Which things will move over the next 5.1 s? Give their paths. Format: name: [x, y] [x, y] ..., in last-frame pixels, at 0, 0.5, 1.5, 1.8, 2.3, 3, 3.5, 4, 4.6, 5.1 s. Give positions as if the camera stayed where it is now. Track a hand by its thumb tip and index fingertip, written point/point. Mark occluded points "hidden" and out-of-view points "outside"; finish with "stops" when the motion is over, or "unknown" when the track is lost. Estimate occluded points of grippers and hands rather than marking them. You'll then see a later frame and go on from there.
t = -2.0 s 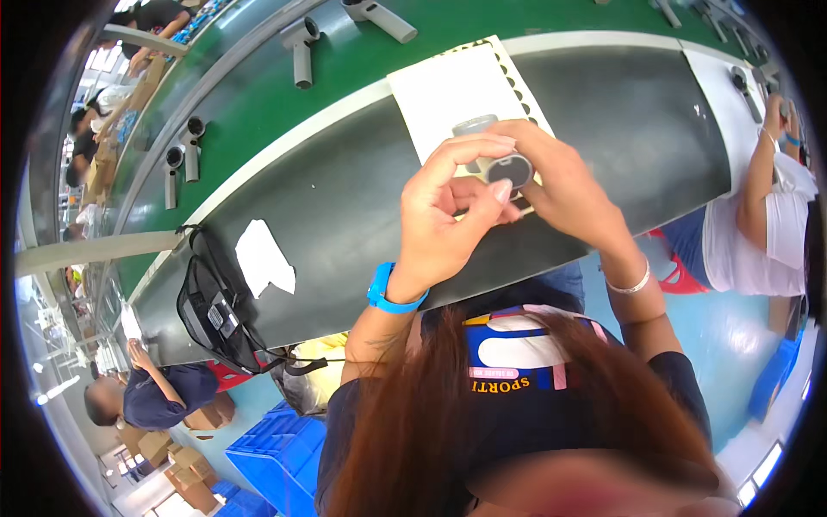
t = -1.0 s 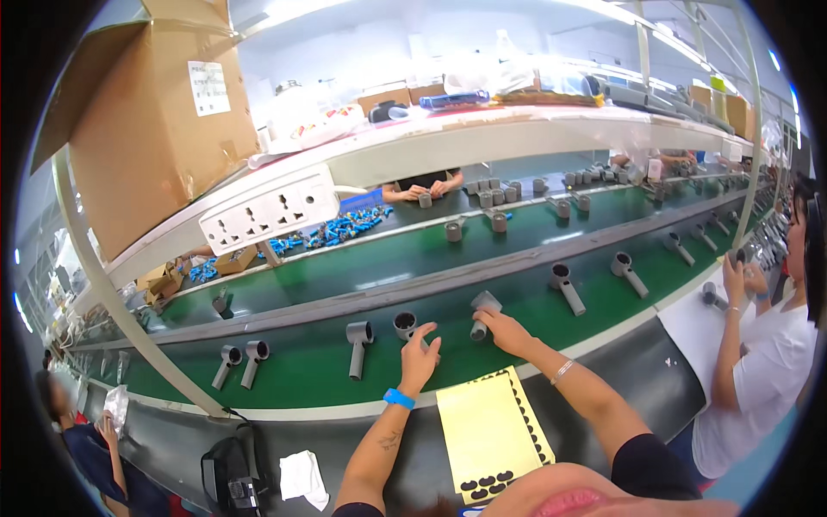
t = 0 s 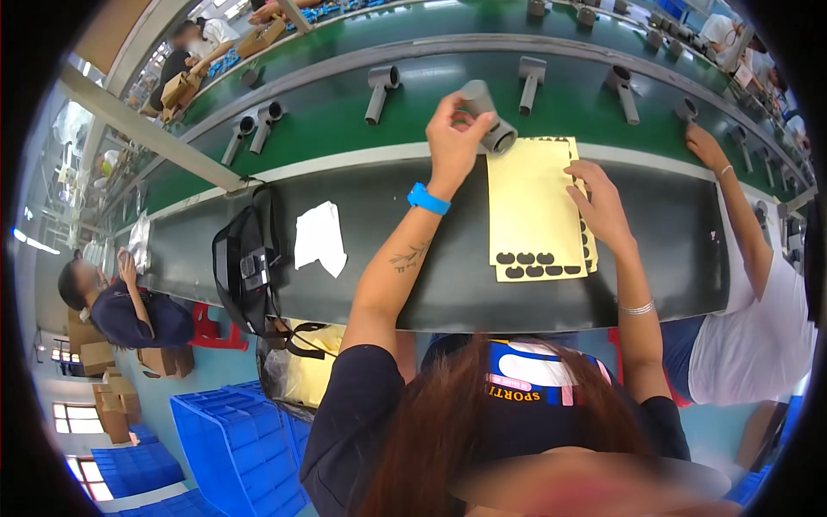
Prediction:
gray handheld fan: [488, 116] [527, 167] [565, 195] [572, 188] [579, 179] [584, 174] [580, 177] [593, 172] [578, 177] [578, 94]
black oval sticker: hidden hidden [576, 233] [570, 229] [570, 229] [568, 228] [569, 230] [570, 231] [552, 234] hidden
left hand: [491, 117]/[473, 96] [521, 176]/[512, 146] [543, 233]/[559, 195] [559, 248]/[572, 205] [559, 247]/[571, 207] [559, 244]/[571, 207] [558, 244]/[570, 209] [560, 245]/[571, 213] [548, 239]/[559, 216] [556, 163]/[573, 153]
right hand: [572, 189]/[570, 169] [552, 257]/[556, 251] [593, 236]/[614, 208] [586, 229]/[607, 208] stops

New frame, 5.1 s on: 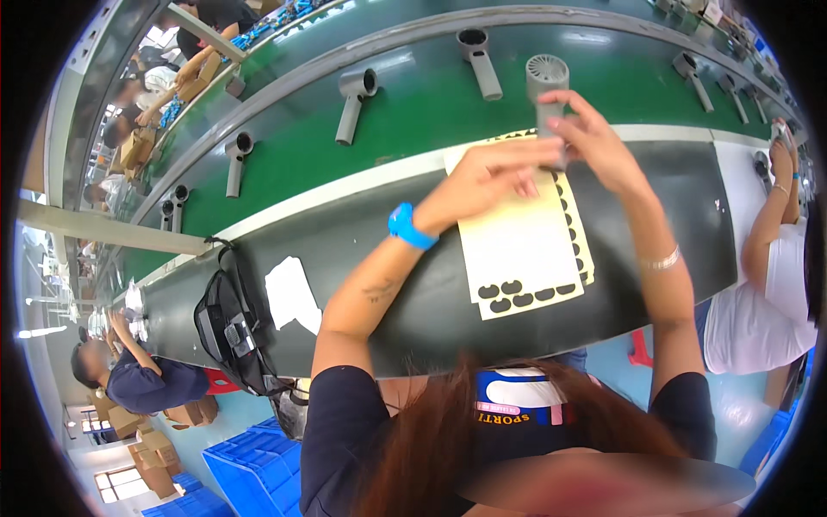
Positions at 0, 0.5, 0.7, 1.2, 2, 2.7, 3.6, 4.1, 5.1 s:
gray handheld fan: [549, 103] [575, 52] [569, 63] stops
gray handheld fan: [479, 61] [470, 57] [460, 84] [508, 215] [509, 220] [515, 225] [524, 238] stops
left hand: [532, 177]/[552, 160] [470, 79]/[457, 85] [450, 71]/[435, 55] [511, 220]/[504, 183] [507, 223]/[502, 188] [515, 229]/[510, 194] [531, 243]/[532, 213] [528, 243]/[530, 213] [517, 250]/[519, 215]
right hand: [548, 124]/[539, 100] [573, 93]/[574, 70] [586, 144]/[584, 119] [575, 293]/[578, 280] [513, 292]/[518, 285] [516, 292]/[522, 282] [518, 290]/[524, 279] [526, 291]/[528, 282] [573, 294]/[570, 288]

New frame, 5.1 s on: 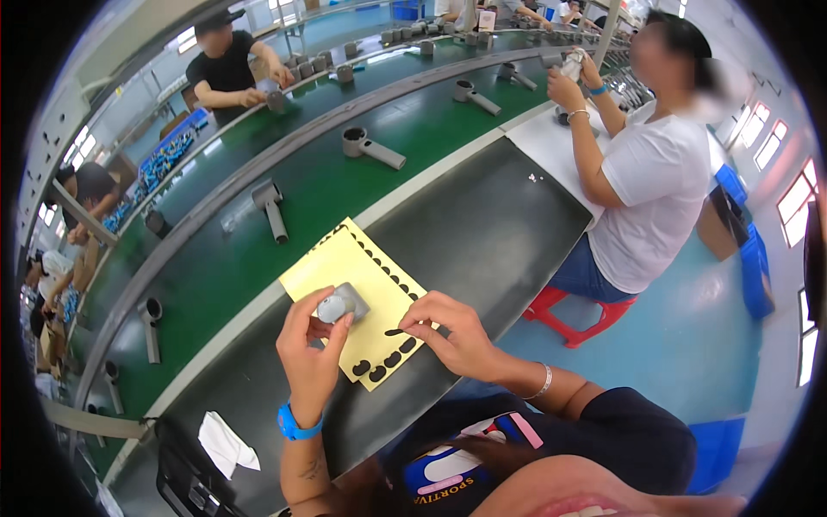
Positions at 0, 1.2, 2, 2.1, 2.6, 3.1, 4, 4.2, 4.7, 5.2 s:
gray handheld fan: [340, 306] [347, 325] [355, 322] [356, 323] [356, 323] [354, 325] [358, 325] [359, 321] [342, 326] [302, 200]
black oval sticker: [395, 332] [375, 332] [390, 330] [390, 330] [389, 330] [389, 333] [389, 335] [390, 332] [369, 340] hidden
left hand: [346, 320]/[331, 293] [376, 349]/[360, 312] [379, 344]/[377, 311] [380, 344]/[378, 311] [381, 344]/[377, 311] [379, 346]/[377, 313] [386, 348]/[380, 314] [388, 344]/[381, 312] [359, 350]/[358, 324] [348, 240]/[343, 231]
right hand: [412, 327]/[405, 323] [392, 319]/[390, 290] [406, 318]/[411, 289] [407, 318]/[411, 289] [406, 320]/[412, 291] [403, 321]/[410, 291] [404, 325]/[404, 297] [404, 323]/[404, 293] [364, 307]/[347, 315] [325, 195]/[308, 197]

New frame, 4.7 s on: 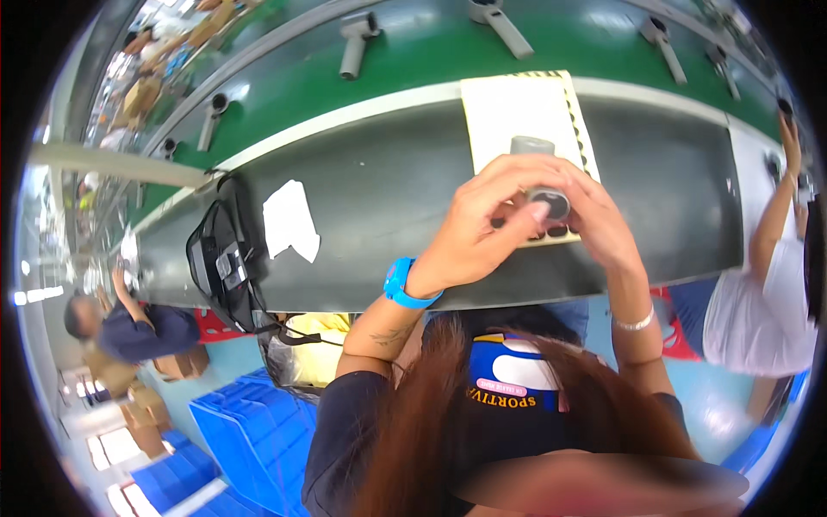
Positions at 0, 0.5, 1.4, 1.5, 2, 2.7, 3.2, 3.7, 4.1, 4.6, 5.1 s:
gray handheld fan: [539, 174] [547, 25] [578, 28] stops
gray handheld fan: [501, 26] [501, 26] [454, 21] [430, 33] [488, 114] [512, 157] [530, 171] [533, 171] stops
black oval sticker: hidden [496, 216] [496, 216] [496, 216] [503, 229] [559, 221] [564, 200] [568, 201] [565, 204] [566, 203] [572, 207]
left hand: [539, 211]/[558, 185] [591, 95]/[589, 83] [436, 35]/[435, 20] [436, 27]/[436, 23] [480, 113]/[463, 73] [527, 186]/[520, 140] [543, 226]/[554, 178] [542, 225]/[558, 178] [541, 223]/[555, 180] [541, 226]/[556, 185] [547, 227]/[560, 188]
right hand: [565, 170]/[532, 164] [576, 37]/[550, 27] [572, 118]/[571, 98] [551, 162]/[551, 143] [513, 236]/[514, 225] [573, 221]/[586, 195] [578, 205]/[605, 163] [581, 205]/[609, 164] [579, 205]/[605, 168] [578, 206]/[606, 171] [585, 214]/[609, 171]

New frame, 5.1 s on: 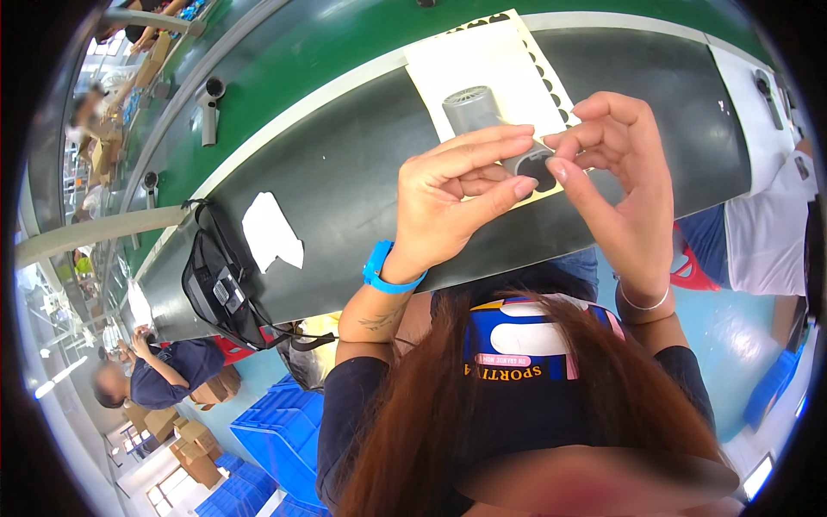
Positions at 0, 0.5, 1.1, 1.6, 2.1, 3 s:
gray handheld fan: [495, 129] [495, 133] [463, 113] outside outside outside
gray handheld fan: outside outside outside outside outside [374, 110]
black oval sticker: [534, 171] [541, 174] [472, 146] hidden hidden hidden
left hand: [521, 188]/[527, 141] [525, 190]/[531, 144] [502, 146]/[507, 141] [534, 30]/outside outside [357, 110]/[334, 79]
right hand: [561, 166]/[580, 111] [572, 162]/[589, 100] [477, 152]/[454, 126] [555, 31]/[534, 0] outside [554, 158]/[549, 125]

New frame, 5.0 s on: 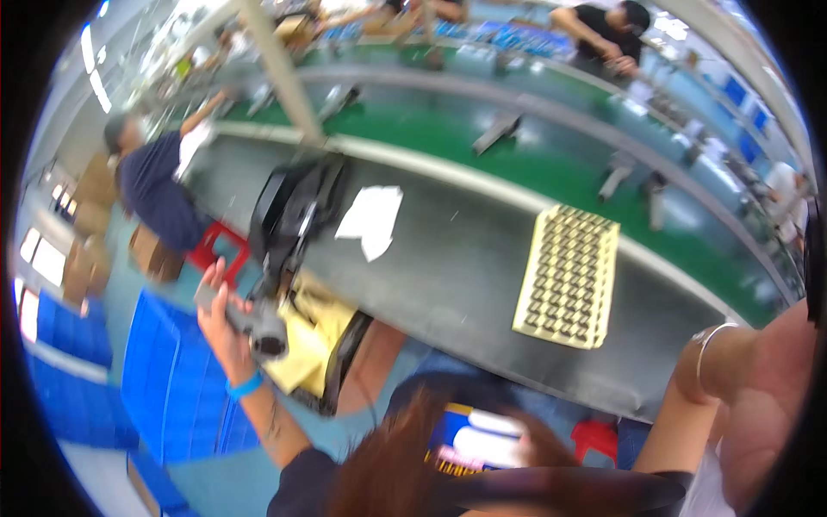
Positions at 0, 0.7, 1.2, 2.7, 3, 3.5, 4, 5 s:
gray handheld fan: [246, 321] [499, 252] [541, 249] [541, 254] [544, 254] [559, 230] [565, 246] [570, 244]
black oval sticker: hidden hidden hidden hidden hidden [599, 247] [576, 268] [577, 270]
left hand: [225, 291]/[217, 272] [535, 231]/[541, 221] [568, 221]/[574, 222] [567, 226]/[566, 226] [568, 227]/[569, 226] [574, 203]/[579, 197] [556, 283]/[578, 256] [559, 282]/[578, 257]

